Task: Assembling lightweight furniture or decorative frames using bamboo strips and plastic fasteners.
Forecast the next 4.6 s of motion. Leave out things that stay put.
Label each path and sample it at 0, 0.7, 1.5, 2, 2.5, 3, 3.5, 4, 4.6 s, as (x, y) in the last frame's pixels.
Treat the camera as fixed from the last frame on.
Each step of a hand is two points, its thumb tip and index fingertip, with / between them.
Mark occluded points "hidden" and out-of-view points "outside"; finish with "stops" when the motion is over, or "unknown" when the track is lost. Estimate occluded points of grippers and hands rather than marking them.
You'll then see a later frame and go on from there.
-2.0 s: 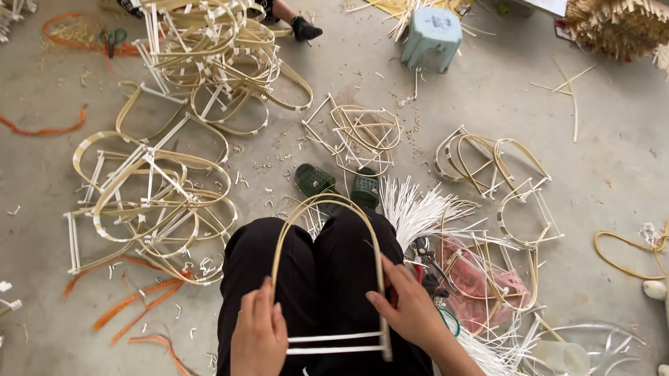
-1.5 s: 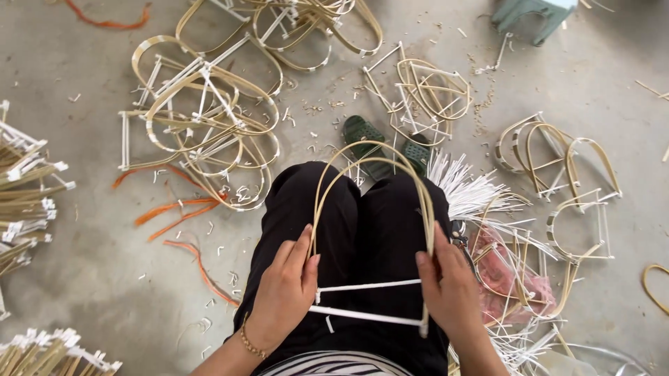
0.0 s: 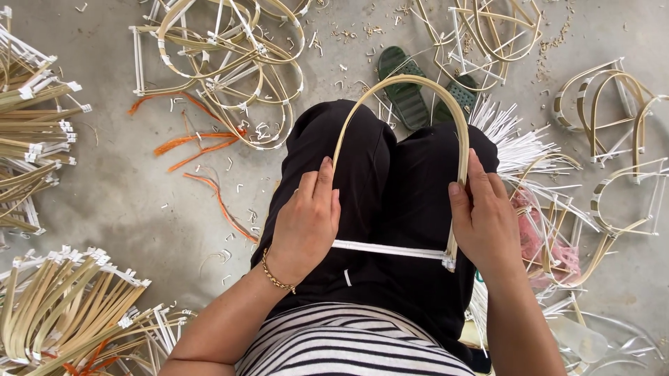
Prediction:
arched bamboo frame with white crossbars: (406, 79) (409, 73) (403, 75) (411, 75) (397, 74) (403, 76) (400, 168) (403, 178) (406, 174)
left hand: (337, 194)/(327, 159) (334, 190)/(324, 153) (334, 198)/(323, 158) (330, 192)/(322, 161) (325, 193)/(311, 163) (311, 187)/(310, 158) (329, 169)/(334, 151) (374, 192)/(380, 146) (390, 190)/(400, 153)
right hand: (455, 184)/(473, 150) (455, 182)/(472, 145) (457, 179)/(473, 148) (455, 187)/(469, 159) (447, 207)/(454, 186) (453, 208)/(465, 185) (429, 195)/(444, 180) (426, 202)/(453, 184) (430, 180)/(445, 186)

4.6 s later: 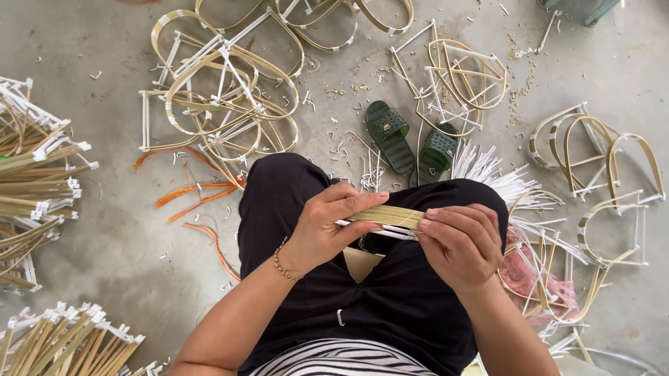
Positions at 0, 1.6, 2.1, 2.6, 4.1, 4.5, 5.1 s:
arched bamboo frame with white crossbars: (389, 216) hidden (382, 180) stops
white plastic binding strip: hidden (460, 229) (572, 237) (570, 185) (544, 207) (522, 204) (454, 161)
green-handled scissors: hidden (533, 303) (533, 303) (454, 276) (490, 285) (488, 262) (494, 297)
right hand: (414, 221)/(425, 226) (461, 247)/(458, 249) (630, 267)/(637, 265) (459, 285)/(471, 269) (486, 277)/(492, 270) (488, 267)/(504, 253) (646, 285)/(626, 300)

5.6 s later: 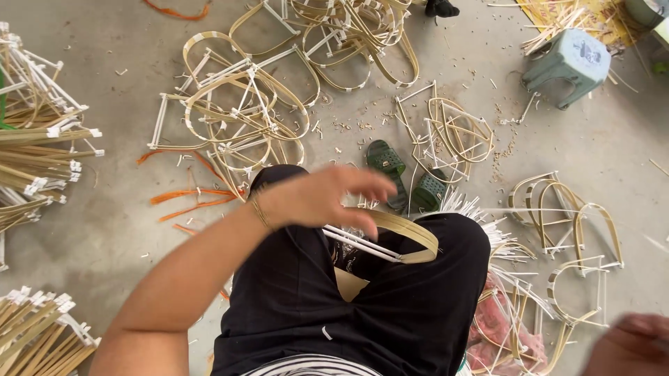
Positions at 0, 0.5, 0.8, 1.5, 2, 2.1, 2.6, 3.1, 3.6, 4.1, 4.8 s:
arched bamboo frame with white crossbars: (387, 226) (401, 228) (398, 230) (398, 243) (393, 229) (395, 233) (393, 243) (397, 247) (387, 241) (395, 248) (389, 244)
white plastic binding strip: (432, 257) (422, 298) (462, 279) (402, 190) (387, 246) (396, 239) (418, 304) (430, 214) (387, 203) (474, 227) (382, 263)
left hand: (373, 220)/(390, 183) (400, 241)/(401, 224) (397, 245)/(403, 222) (394, 254)/(401, 232) (393, 239)/(398, 227) (395, 242)/(399, 230) (389, 250)/(397, 235) (393, 263)/(402, 233) (387, 253)/(394, 236) (390, 264)/(399, 238) (388, 257)/(396, 239)
right hand: (649, 331)/(653, 334) (399, 257)/(403, 268) (403, 242)/(402, 253) (402, 207)/(403, 213) (395, 253)/(392, 252) (383, 252)/(378, 259) (398, 281)/(410, 273) (392, 204)/(396, 219) (422, 249)/(420, 248) (407, 217)/(410, 222) (383, 273)/(386, 272)

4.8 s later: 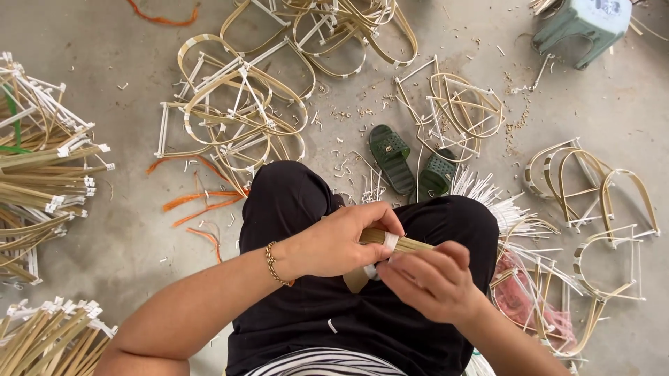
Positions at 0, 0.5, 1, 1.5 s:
white plastic binding strip: (380, 259) (424, 177) (386, 253) (452, 212)
left hand: (386, 253)/(394, 235) (390, 261)/(400, 239) (389, 251)/(395, 234) (397, 262)/(408, 233)
right hand: (383, 269)/(384, 268) (429, 175)/(426, 181) (387, 271)/(386, 269) (409, 193)/(409, 203)

